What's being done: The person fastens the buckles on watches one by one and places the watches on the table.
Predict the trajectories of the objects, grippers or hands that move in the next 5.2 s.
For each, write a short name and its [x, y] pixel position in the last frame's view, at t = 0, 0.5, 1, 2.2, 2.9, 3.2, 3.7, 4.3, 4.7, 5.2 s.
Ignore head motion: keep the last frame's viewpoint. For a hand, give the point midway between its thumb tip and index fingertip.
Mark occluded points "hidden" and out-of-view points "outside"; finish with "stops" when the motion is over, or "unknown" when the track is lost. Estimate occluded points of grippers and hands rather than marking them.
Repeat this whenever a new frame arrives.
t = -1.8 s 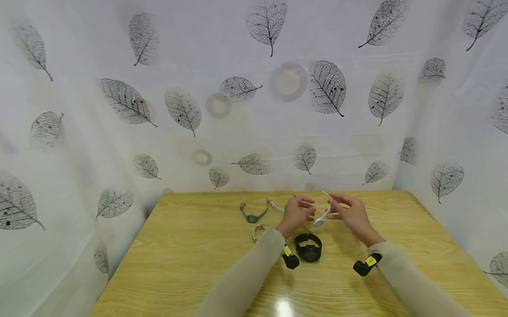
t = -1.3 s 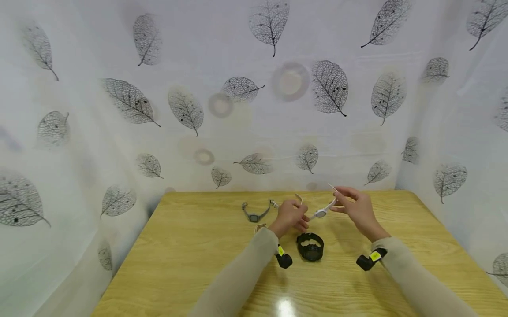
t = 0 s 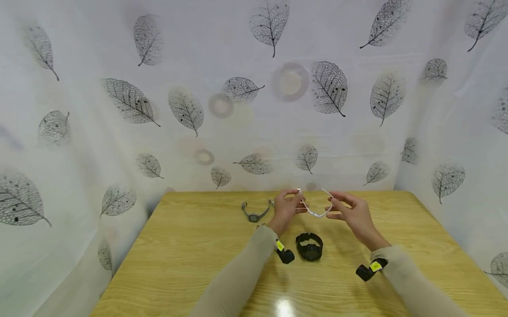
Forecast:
pale lavender-white watch: [316, 214] [316, 218] [316, 220] [317, 226] [316, 221] [317, 223] [312, 220] [312, 220] [311, 221] [318, 222]
left hand: [302, 192] [304, 191] [310, 197] [319, 207] [313, 201] [317, 206] [319, 205] [319, 208] stops
right hand: [331, 196] [330, 199] [327, 200] [322, 205] [320, 210] [319, 211] [324, 198] [312, 201] [314, 199] [317, 201]

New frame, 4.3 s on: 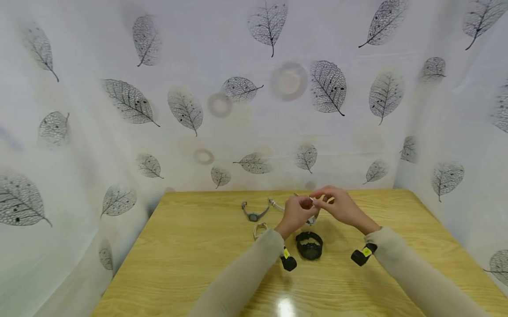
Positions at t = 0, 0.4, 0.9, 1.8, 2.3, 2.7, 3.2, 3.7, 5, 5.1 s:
left hand: [319, 207] [319, 208] [319, 209] [319, 203] [316, 202] [312, 196] [307, 194] [308, 194] [313, 201] [313, 202]
right hand: [312, 200] [313, 198] [316, 200] [329, 217] [323, 210] [326, 200] [322, 199] [317, 202] stops

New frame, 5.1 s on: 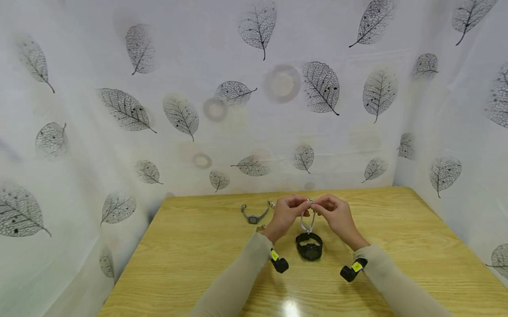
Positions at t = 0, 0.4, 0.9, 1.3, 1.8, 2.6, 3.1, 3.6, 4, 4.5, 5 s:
pale lavender-white watch: [307, 225] [306, 222] [304, 220] [305, 222] [301, 218] [303, 220] [303, 216] [303, 218] stops
left hand: [311, 202] [307, 197] [301, 194] [306, 201] [308, 201] [311, 206] [306, 209] stops
right hand: [313, 205] [312, 204] [309, 209] [309, 208] [313, 198] [306, 199] [312, 194] [313, 197] [313, 197] [310, 201] [310, 203]

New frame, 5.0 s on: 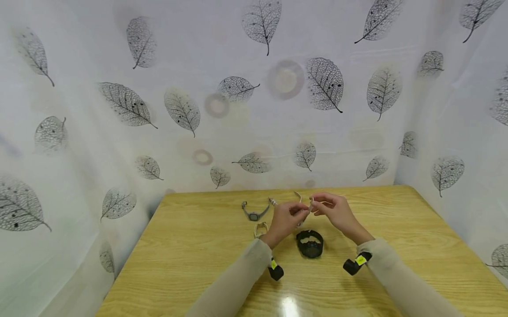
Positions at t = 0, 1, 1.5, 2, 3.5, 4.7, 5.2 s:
left hand: [309, 210] [307, 211] [307, 214] [306, 215] [306, 215] [308, 216] [301, 198]
right hand: [312, 201] [312, 203] [313, 206] [312, 211] [307, 210] [306, 214] [310, 203]

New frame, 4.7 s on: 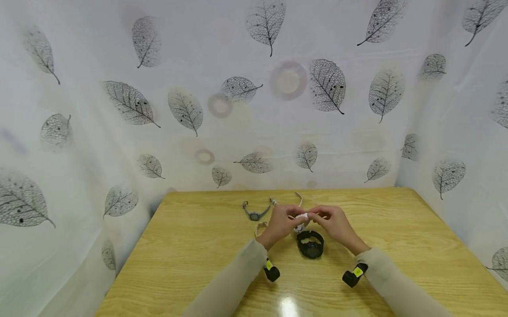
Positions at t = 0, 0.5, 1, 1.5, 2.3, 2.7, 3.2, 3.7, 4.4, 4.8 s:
pale lavender-white watch: [301, 223] [301, 211] [303, 210] [310, 207] [319, 212] [321, 210] stops
left hand: [309, 217] [302, 199] [301, 196] [308, 198] [318, 208] [320, 208] [324, 209] [324, 208] [301, 195] [289, 195]
right hand: [307, 215] [311, 203] [308, 209] [315, 206] [324, 208] [324, 207] [327, 207] [329, 206] [323, 194] [315, 193]

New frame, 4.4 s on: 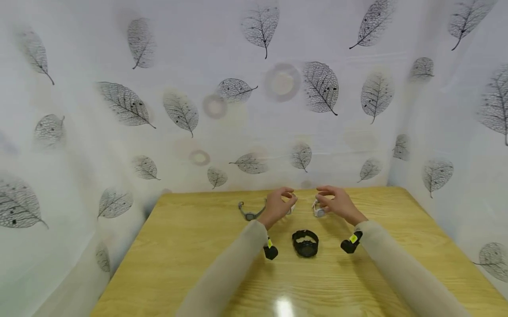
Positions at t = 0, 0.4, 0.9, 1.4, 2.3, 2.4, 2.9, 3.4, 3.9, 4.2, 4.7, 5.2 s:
white square-faced watch: [289, 210] [289, 210] [289, 210] [289, 210] [286, 205] [286, 205] [284, 206] [283, 205] [285, 201] [286, 202] [282, 199] [273, 203]
left hand: [296, 195] [284, 195] [279, 194] [277, 196] [278, 202] [279, 202] [278, 203] [278, 202] [279, 194] [282, 192] [285, 191] [285, 195]
right hand: [317, 193] [310, 193] [297, 194] [291, 197] [289, 201] [289, 201] [289, 202] [289, 200] [291, 193] [293, 192] [296, 185] [294, 185]

